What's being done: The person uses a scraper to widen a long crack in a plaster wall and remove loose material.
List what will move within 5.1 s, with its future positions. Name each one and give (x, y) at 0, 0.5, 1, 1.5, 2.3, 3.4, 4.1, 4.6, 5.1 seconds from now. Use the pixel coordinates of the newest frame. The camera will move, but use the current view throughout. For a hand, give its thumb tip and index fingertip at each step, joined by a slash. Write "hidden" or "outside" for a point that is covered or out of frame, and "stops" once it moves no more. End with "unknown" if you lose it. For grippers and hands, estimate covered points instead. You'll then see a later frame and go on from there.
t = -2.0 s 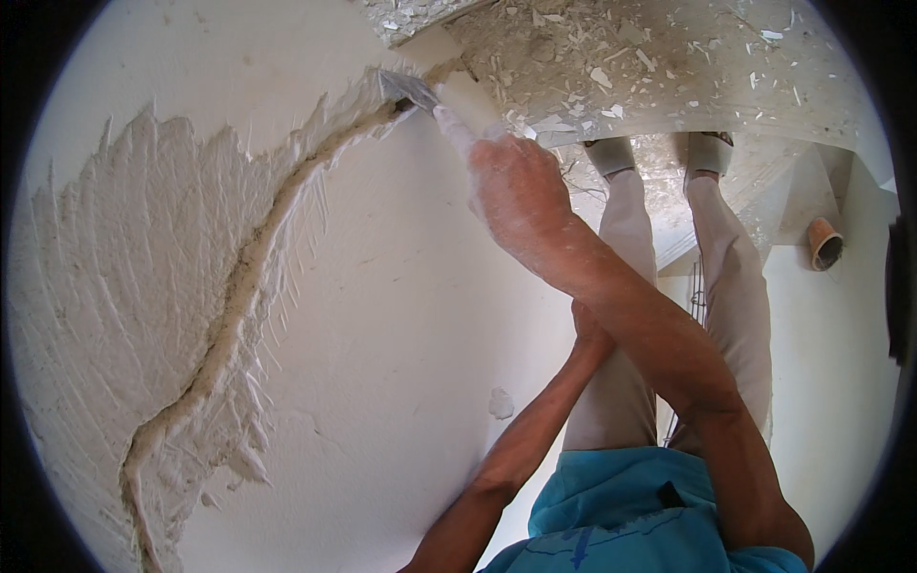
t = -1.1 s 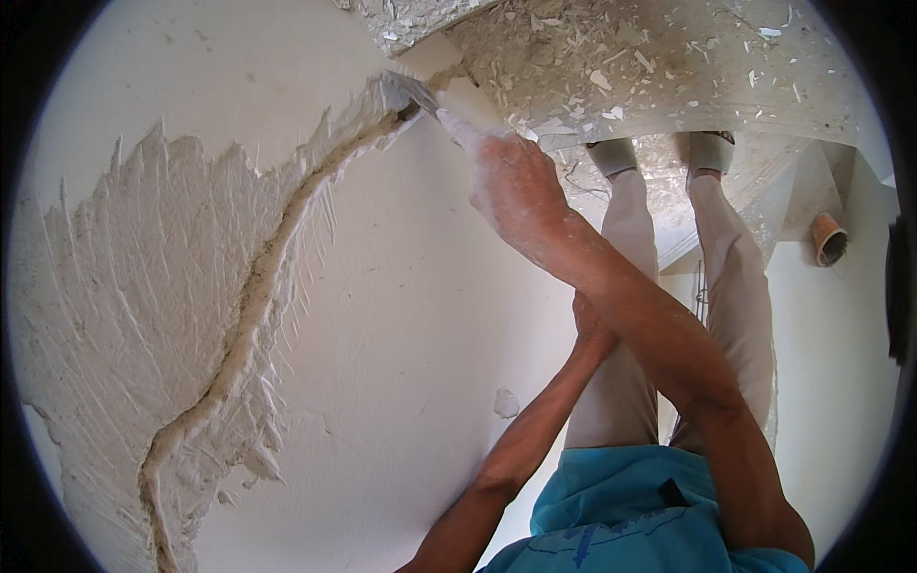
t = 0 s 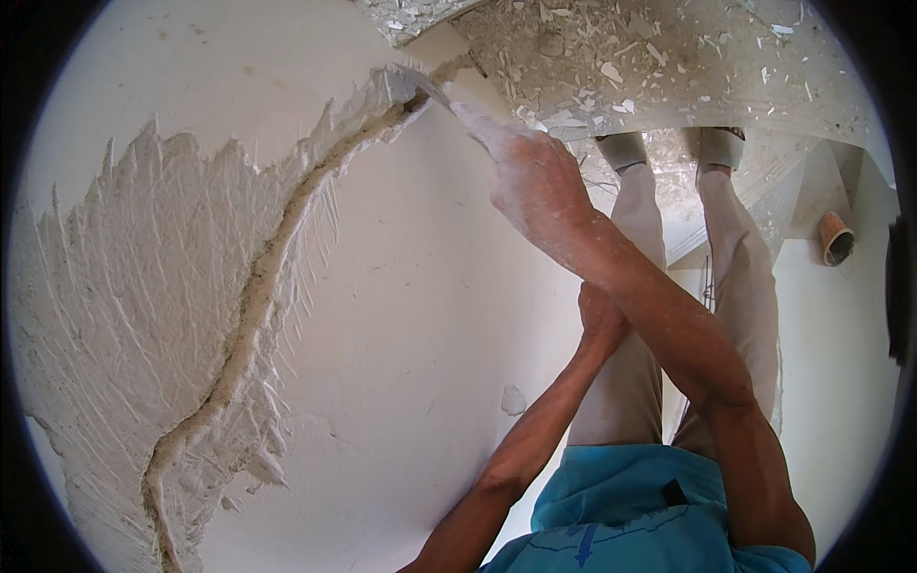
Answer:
metal scraper with black and yellow handle: (443, 99) (448, 84) (438, 100) (446, 121) (443, 85) (432, 105) (425, 216) (415, 251) (383, 208)
left hand: (637, 281)/(624, 276) (635, 281)/(622, 273) (638, 281)/(622, 271) (639, 281)/(619, 260) (640, 284)/(624, 266) (632, 282)/(621, 274) (641, 291)/(627, 257) (646, 288)/(619, 257) (647, 274)/(616, 245)
right hand: (508, 157)/(469, 107) (506, 140)/(470, 93) (503, 163)/(465, 109) (512, 177)/(467, 125) (497, 149)/(473, 112) (510, 158)/(459, 109) (525, 250)/(443, 215) (512, 279)/(426, 248) (468, 253)/(417, 200)

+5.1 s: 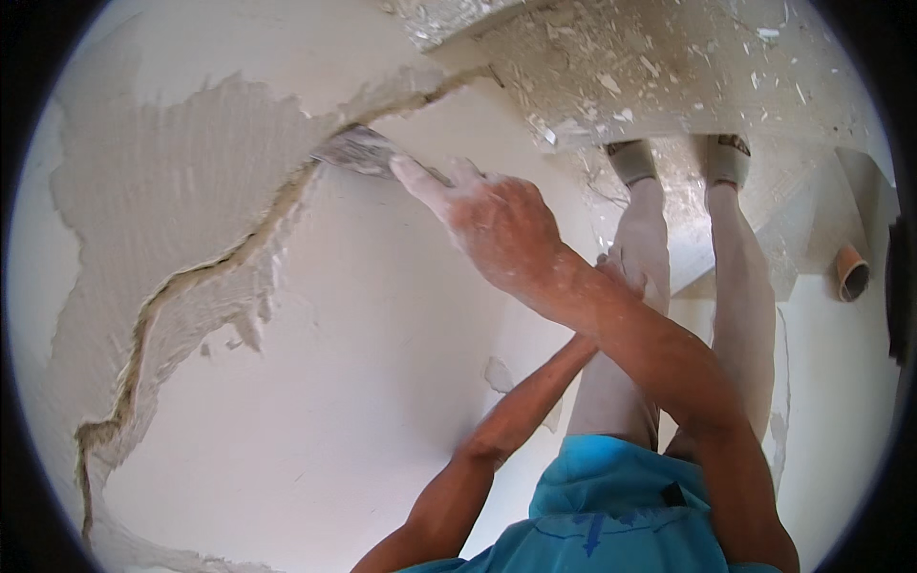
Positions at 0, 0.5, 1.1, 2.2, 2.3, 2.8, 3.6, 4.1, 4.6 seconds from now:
metal scraper with black and yellow handle: (393, 162) (410, 212) (411, 199) (447, 169) (486, 182) (727, 220) (835, 279) (852, 252) (858, 242)
left hand: (641, 274)/(613, 247) (642, 273)/(615, 247) (642, 271)/(616, 246) (647, 277)/(633, 253) (647, 276)/(632, 254) (633, 254)/(612, 236) (582, 344)/(560, 309) (600, 367)/(589, 341) (492, 458)/(464, 434)
right hand: (456, 208)/(418, 158) (483, 252)/(427, 204) (485, 240)/(425, 196) (517, 211)/(464, 165) (539, 219)/(492, 166) (728, 256)/(712, 218) (823, 289)/(824, 303) (841, 284)/(838, 287) (852, 242)/(849, 243)

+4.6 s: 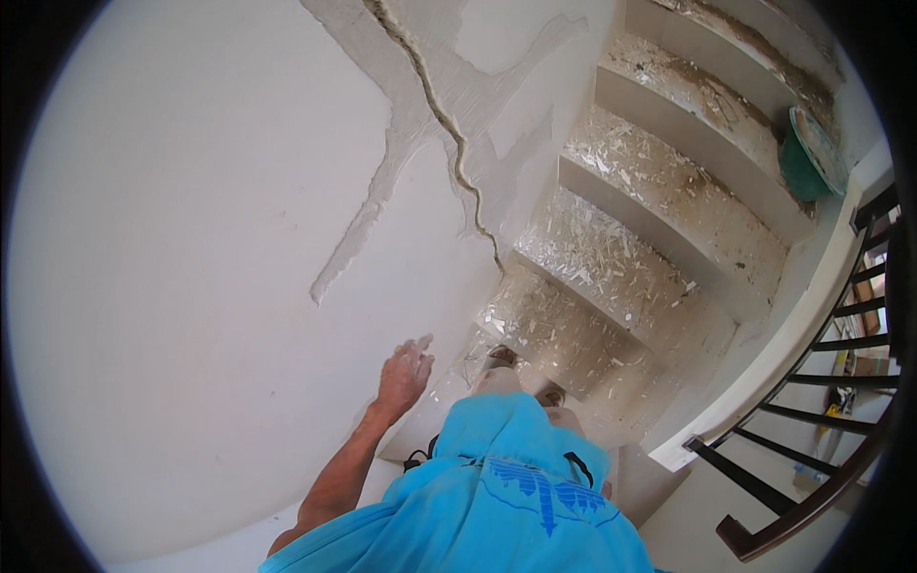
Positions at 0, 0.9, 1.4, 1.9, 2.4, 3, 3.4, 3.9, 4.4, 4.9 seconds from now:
metal scraper with black and yellow handle: (605, 455) (618, 431) (553, 324) (544, 308) (524, 322) (496, 337) (482, 310) (467, 276) (453, 275) (464, 281)
left hand: (430, 360)/(429, 340) (150, 348)/(120, 333) (158, 316)/(127, 302) (431, 343)/(435, 316) (507, 341)/(508, 331) (506, 325)/(491, 338) (487, 305)/(486, 318) (464, 283)/(460, 284) (456, 273)/(447, 288) (459, 265)/(471, 287)
right hand: (601, 459)/(598, 463) (615, 433)/(613, 431) (564, 351)/(555, 316) (544, 333)/(549, 318) (528, 358)/(537, 344) (499, 357)/(509, 333) (480, 347)/(495, 318) (516, 346)/(516, 332) (508, 333)/(509, 326) (458, 327)/(463, 312)

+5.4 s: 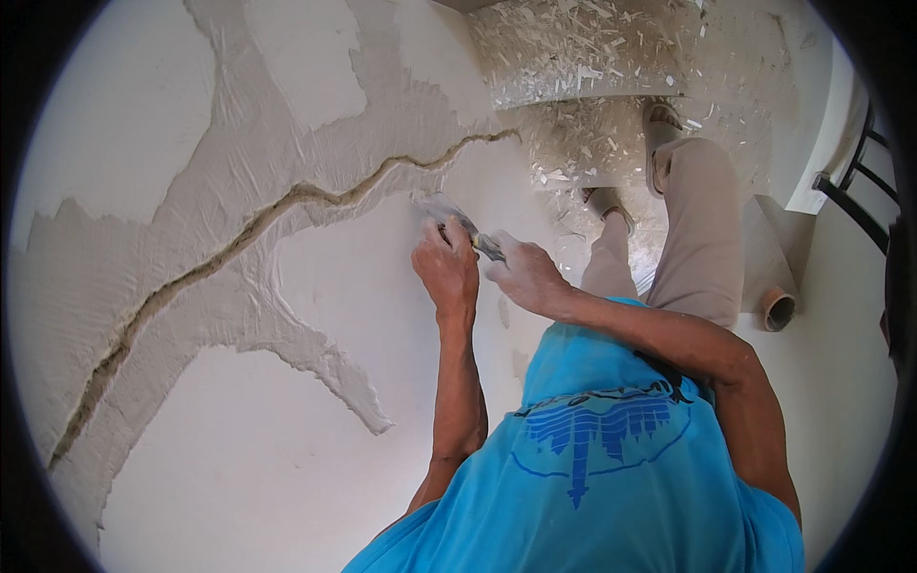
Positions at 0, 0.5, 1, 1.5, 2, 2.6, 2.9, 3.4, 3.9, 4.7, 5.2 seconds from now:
metal scraper with black and yellow handle: (466, 229) (450, 222) (445, 220) (444, 210) (437, 196) (443, 195) (461, 177) (443, 215) (441, 202) (456, 193) (450, 204)
left hand: (454, 222)/(457, 243) (453, 209)/(447, 232) (450, 215)/(448, 236) (450, 206)/(444, 222) (453, 202)/(448, 210) (459, 200)/(455, 218) (477, 185)/(471, 193) (455, 217)/(452, 234) (455, 202)/(451, 220) (465, 194)/(463, 210) (460, 198)/(457, 220)
right hand: (501, 268)/(497, 250) (473, 272)/(475, 258) (460, 271)/(465, 266) (454, 264)/(461, 264) (448, 253)/(450, 249) (451, 252)/(452, 251) (469, 232)/(471, 238) (456, 268)/(463, 271) (452, 261)/(455, 259) (464, 245)/(467, 246) (465, 249)/(468, 250)

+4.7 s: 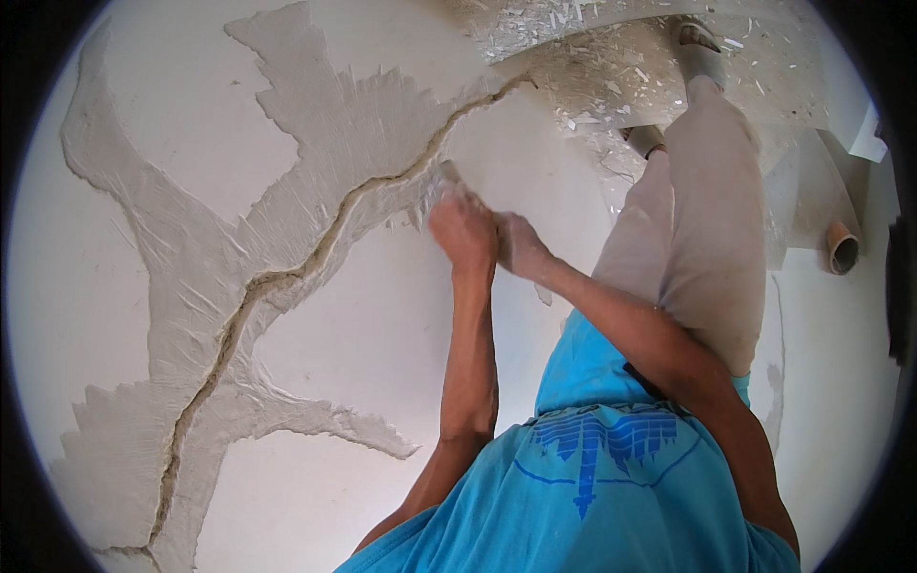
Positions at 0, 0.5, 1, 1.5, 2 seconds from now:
left hand: (464, 185)/(467, 203) (456, 196)/(459, 221) (469, 188)/(467, 201) (479, 191)/(476, 193) (474, 178)/(475, 201)
right hand: (481, 235)/(486, 233) (482, 241)/(487, 239) (485, 223)/(490, 224) (489, 224)/(493, 223) (491, 216)/(497, 216)

